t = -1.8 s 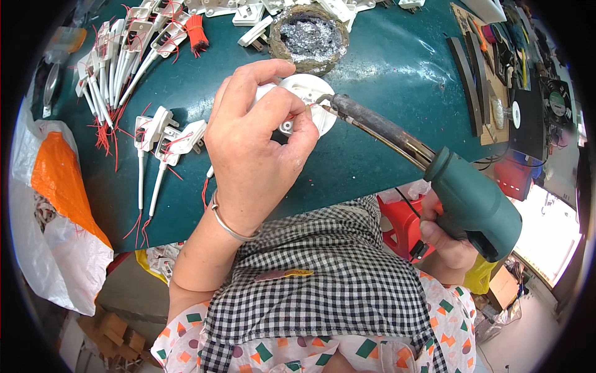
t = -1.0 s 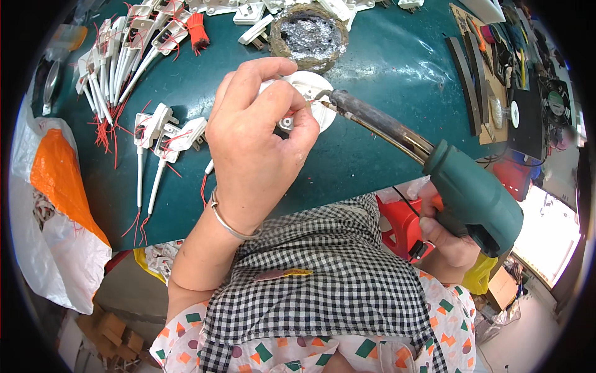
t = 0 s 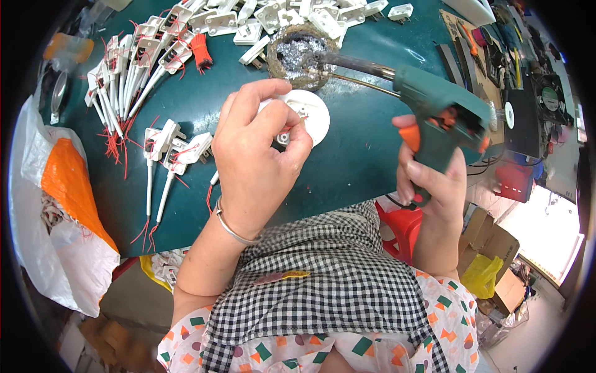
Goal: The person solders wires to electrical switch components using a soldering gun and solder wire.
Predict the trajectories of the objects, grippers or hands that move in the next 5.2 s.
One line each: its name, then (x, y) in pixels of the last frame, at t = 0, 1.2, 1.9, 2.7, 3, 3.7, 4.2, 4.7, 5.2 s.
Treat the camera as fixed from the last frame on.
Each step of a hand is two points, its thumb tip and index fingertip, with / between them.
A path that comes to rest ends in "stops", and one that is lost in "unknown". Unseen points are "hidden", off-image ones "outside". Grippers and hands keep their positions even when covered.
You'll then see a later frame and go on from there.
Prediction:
green soldering gun: (433, 103) outside (298, 78) (301, 114) (321, 67) (353, 83) (411, 103) (414, 92) (415, 73)
white switch housing with cable and red wires: (265, 107) hidden (185, 154) (180, 161) stops
white square plug plate: (296, 118) (298, 124) (197, 183) stops
white switch housing with cable and red wires: hidden hidden hidden hidden hidden hidden hidden (153, 88) (288, 150)
left hand: (292, 120)/(289, 121) (286, 122)/(281, 122) (174, 182)/(165, 173) (163, 139)/(151, 123) (288, 129)/(292, 115) (257, 140)/(254, 114) (149, 49)/(147, 46) (129, 50)/(132, 51) (281, 137)/(282, 134)
right hand: (410, 165)/(399, 118) (321, 16)/outside (319, 121)/(299, 59) (326, 133)/(300, 85) (318, 123)/(314, 68) (329, 108)/(336, 76) (352, 141)/(365, 98) (319, 147)/(344, 72) (310, 156)/(357, 63)

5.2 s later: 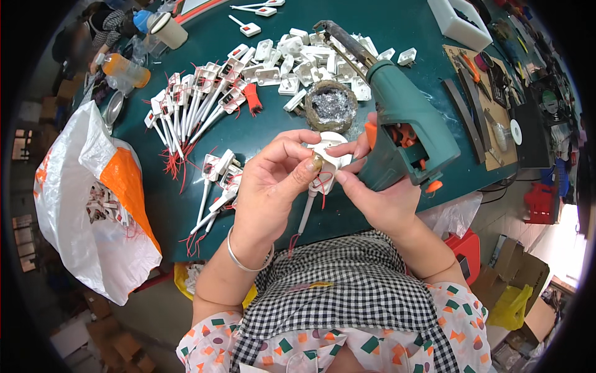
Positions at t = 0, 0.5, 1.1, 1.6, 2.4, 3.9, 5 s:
green soldering gun: (405, 112) (379, 159) (428, 116) (401, 110) (457, 203) (440, 224) (441, 224)
white switch housing with cable and red wires: (321, 173) (316, 169) (319, 170) (294, 176) (295, 152) (301, 149) (302, 148)
left hand: (317, 163)/(317, 161) (299, 154)/(305, 157) (325, 172)/(325, 165) (326, 186)/(324, 173) (317, 155)/(314, 155) (319, 159)/(318, 159) (319, 159)/(318, 160)
right hand: (337, 178)/(365, 111) (324, 202)/(332, 183) (349, 167)/(369, 115) (333, 178)/(351, 116) (417, 242)/(427, 196) (404, 238)/(410, 217) (408, 228)/(414, 218)

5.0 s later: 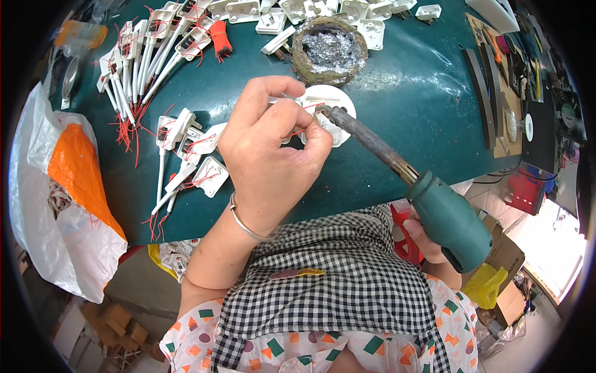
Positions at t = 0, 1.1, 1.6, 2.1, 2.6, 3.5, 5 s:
green soldering gun: (447, 214) (463, 216) (443, 213) (478, 210) (482, 206) (471, 197) (471, 198)
white switch housing with cable and red wires: (283, 104) (284, 104) (284, 103) (284, 103) (286, 103) (301, 106) (305, 104)
left hand: (307, 121)/(305, 122) (304, 119)/(304, 121) (305, 119)/(303, 121) (306, 119)/(304, 120) (305, 118)/(306, 118) (318, 117)/(316, 116) (319, 117)/(316, 118)
right hand: (409, 212)/(417, 202) (409, 230)/(418, 205) (405, 212)/(414, 200) (415, 233)/(431, 193) (425, 236)/(441, 183) (419, 230)/(436, 188) (421, 237)/(446, 184)

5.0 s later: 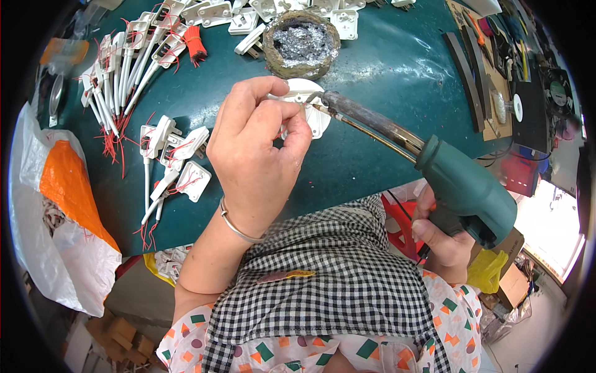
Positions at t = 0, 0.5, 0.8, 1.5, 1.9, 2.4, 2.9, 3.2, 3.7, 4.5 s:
green soldering gun: (461, 183) (460, 186) (459, 188) (458, 193) (458, 192) (467, 185) (466, 181) (461, 180) (461, 186) (504, 180)
right hand: (412, 228)/(434, 171) (412, 227)/(429, 184) (409, 227)/(424, 187) (409, 232)/(420, 189) (410, 227)/(417, 189) (415, 236)/(436, 179) (411, 234)/(432, 180) (412, 231)/(433, 182) (410, 230)/(430, 184) (440, 221)/(460, 155)

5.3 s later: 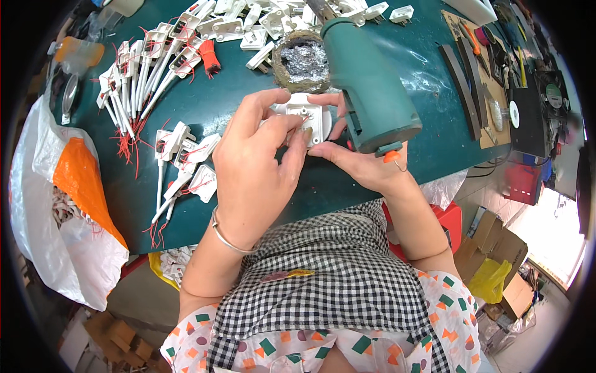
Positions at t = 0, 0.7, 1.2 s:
green soldering gun: (366, 84) (382, 81) (482, 155)
right hand: (311, 156)/(332, 88) (316, 150)/(331, 99) (421, 208)/(432, 133)

